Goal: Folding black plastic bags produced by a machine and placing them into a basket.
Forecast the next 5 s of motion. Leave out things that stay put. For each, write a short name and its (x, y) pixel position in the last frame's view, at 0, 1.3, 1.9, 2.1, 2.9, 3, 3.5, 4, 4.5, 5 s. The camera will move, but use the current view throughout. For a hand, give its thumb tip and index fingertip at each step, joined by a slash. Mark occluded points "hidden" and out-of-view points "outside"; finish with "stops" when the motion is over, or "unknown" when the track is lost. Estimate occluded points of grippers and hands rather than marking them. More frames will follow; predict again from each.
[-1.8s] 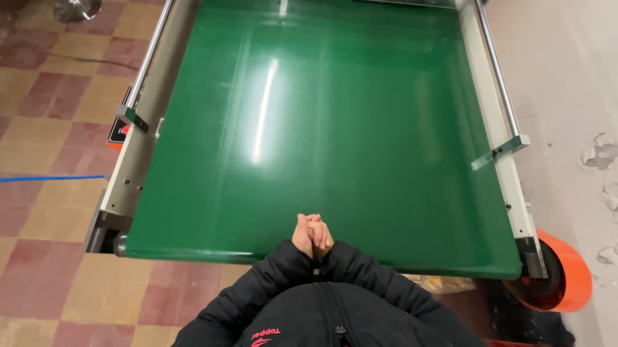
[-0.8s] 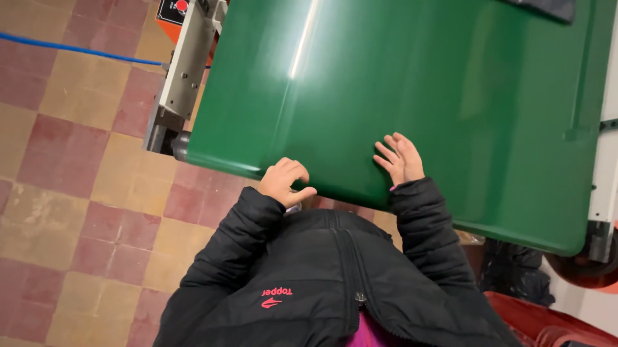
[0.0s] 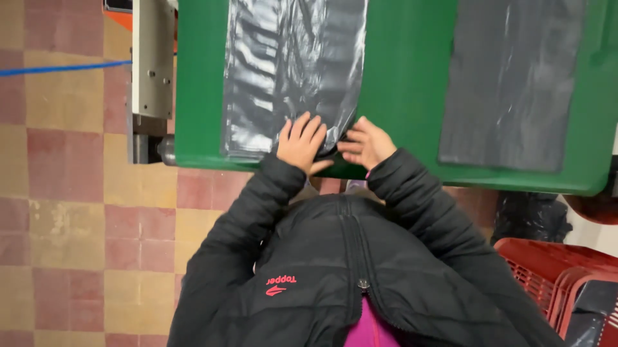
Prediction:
black plastic bag: (293, 72) (346, 96) (353, 101) (350, 86) (355, 107) (355, 107) (384, 111) (358, 104) (348, 100) (348, 100)
black plastic bag: (512, 77) (512, 77) (512, 77) (512, 77) (512, 77) (512, 77) (512, 77) (506, 117) (515, 71) (550, 106)
left hand: (329, 163)/(322, 124) (298, 29)/(292, 25) (324, 44)/(312, 23) (360, 82)/(356, 60) (321, 136)/(307, 106) (326, 149)/(324, 130) (357, 96)/(355, 104) (371, 92)/(356, 81) (468, 188)/(490, 154) (497, 166)/(494, 160)
right hand: (364, 119)/(352, 128) (402, 59)/(406, 55) (394, 61)/(405, 40) (391, 42)/(397, 28) (409, 126)/(402, 114) (394, 132)/(386, 112) (384, 143)/(380, 138) (532, 158)/(559, 153) (539, 157)/(561, 155) outside/(600, 171)

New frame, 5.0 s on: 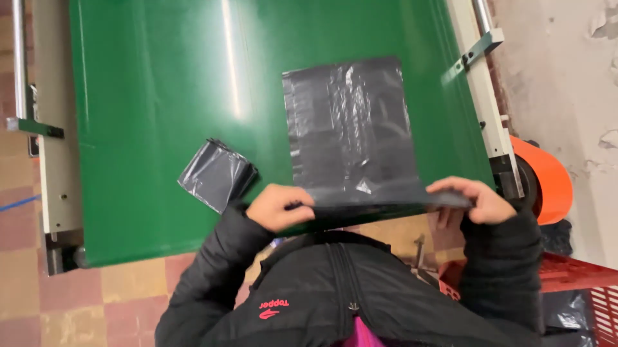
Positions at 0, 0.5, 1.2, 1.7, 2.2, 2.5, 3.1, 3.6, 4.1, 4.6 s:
black plastic bag: (217, 175) (217, 175) (217, 175) (217, 175) (217, 175) (217, 175) (217, 175) (236, 174) (239, 180) (280, 213)
black plastic bag: (352, 145) (349, 116) (334, 126) (347, 155) (366, 160) (386, 158) (385, 164) (194, 175) (199, 185) (263, 238)
left hand: (310, 212)/(311, 206) (299, 81)/(292, 80) (342, 131)/(353, 120) (293, 162)/(290, 151) (338, 202)/(336, 196) (360, 142)/(358, 157) (372, 149)/(363, 141) (199, 158)/(188, 159) (218, 158)/(200, 147) (275, 210)/(273, 198)
right hand: (455, 207)/(431, 188) (381, 75)/(390, 74) (366, 92)/(363, 89) (385, 175)/(381, 172) (352, 203)/(342, 187) (391, 189)/(389, 183) (405, 174)/(404, 176) (248, 178)/(254, 159) (233, 182)/(248, 163) (281, 217)/(291, 189)

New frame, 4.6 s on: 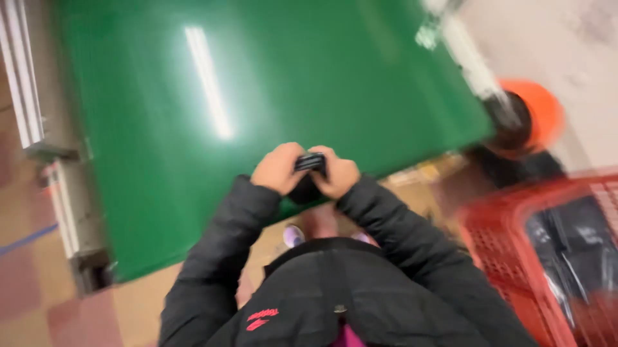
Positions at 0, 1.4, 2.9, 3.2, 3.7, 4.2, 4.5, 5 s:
black plastic bag: hidden (301, 16) (351, 26) (351, 75) (351, 97) (341, 97) (352, 111) (359, 108)
left hand: (306, 168)/(301, 157) (306, 189)/(300, 178) (335, 121)/(334, 117) (322, 120)/(319, 114) (300, 70)/(292, 71) (353, 112)/(355, 95) (281, 123)/(304, 116) (335, 156)/(331, 151)
right hand: (311, 175)/(315, 146) (375, 131)/(380, 120) (421, 73)/(429, 48) (443, 108)/(423, 92) (368, 49)/(379, 33) (362, 63)/(363, 53) (389, 113)/(384, 108) (364, 146)/(352, 130)

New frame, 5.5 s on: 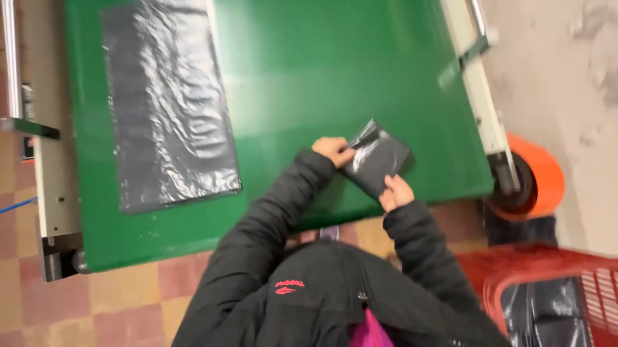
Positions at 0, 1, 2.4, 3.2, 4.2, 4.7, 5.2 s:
black plastic bag: (378, 160) (386, 153) (386, 153) (386, 153) (386, 153) (399, 153) (374, 152)
black plastic bag: (171, 106) (147, 110) (219, 108) (212, 135) (259, 144) (371, 148) (382, 150)
left hand: (354, 150)/(344, 149) (214, 177)/(207, 167) (184, 72)/(179, 66) (173, 149)/(165, 138) (244, 132)/(235, 131) (353, 136)/(342, 130) (375, 141)/(357, 121)
right hand: (388, 174)/(383, 163) (221, 186)/(201, 157) (237, 68)/(238, 58) (252, 142)/(247, 142) (273, 160)/(273, 153) (388, 150)/(414, 145) (394, 148)/(418, 139)

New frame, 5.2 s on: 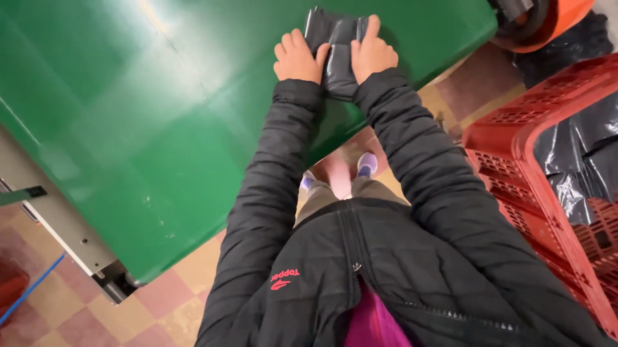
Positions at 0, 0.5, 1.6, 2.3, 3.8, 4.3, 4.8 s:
black plastic bag: (340, 56) (399, 78) hidden hidden hidden hidden hidden
black plastic bag: (337, 53) (423, 79) hidden hidden hidden hidden hidden
black plastic bag: hidden hidden hidden (49, 112) (144, 157) (170, 110) (147, 121)
left hand: (327, 45)/(296, 32) (404, 76)/(407, 56) (376, 130)/(372, 116) (249, 177)/(212, 157) (155, 220)/(154, 216) (96, 102)/(95, 101) (148, 115)/(143, 107)
right hand: (355, 42)/(377, 15) (433, 82)/(450, 35) (512, 122)/(513, 111) (384, 134)/(381, 125) (254, 155)/(246, 150) (159, 43)/(155, 22) (155, 67)/(143, 57)

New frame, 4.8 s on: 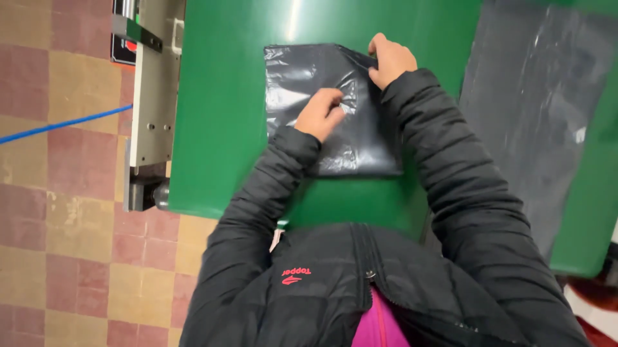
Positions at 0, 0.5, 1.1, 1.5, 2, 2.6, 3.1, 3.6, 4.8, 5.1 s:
black plastic bag: (333, 110) (332, 156) (362, 173) (371, 174) (353, 166) stops
black plastic bag: (536, 116) (536, 116) (536, 116) (536, 116) (506, 138) (527, 150) (492, 127) (485, 131) (504, 160) (497, 163)
left hand: (340, 108)/(338, 93) (247, 124)/(274, 113) (323, 199)/(322, 192) (337, 156)/(323, 152) (434, 264)/(466, 241) (447, 243)/(450, 237) (498, 84)/(491, 77) (515, 104)/(527, 88) (461, 187)/(477, 175) (462, 190)/(455, 184)
right hand: (372, 71)/(374, 56) (367, 177)/(365, 178) (330, 208)/(322, 195) (394, 197)/(392, 186) (522, 223)/(555, 231) (583, 234)/(603, 219) (591, 140)/(565, 142) (545, 91)/(569, 65) (518, 203)/(532, 188) (473, 205)/(484, 187)

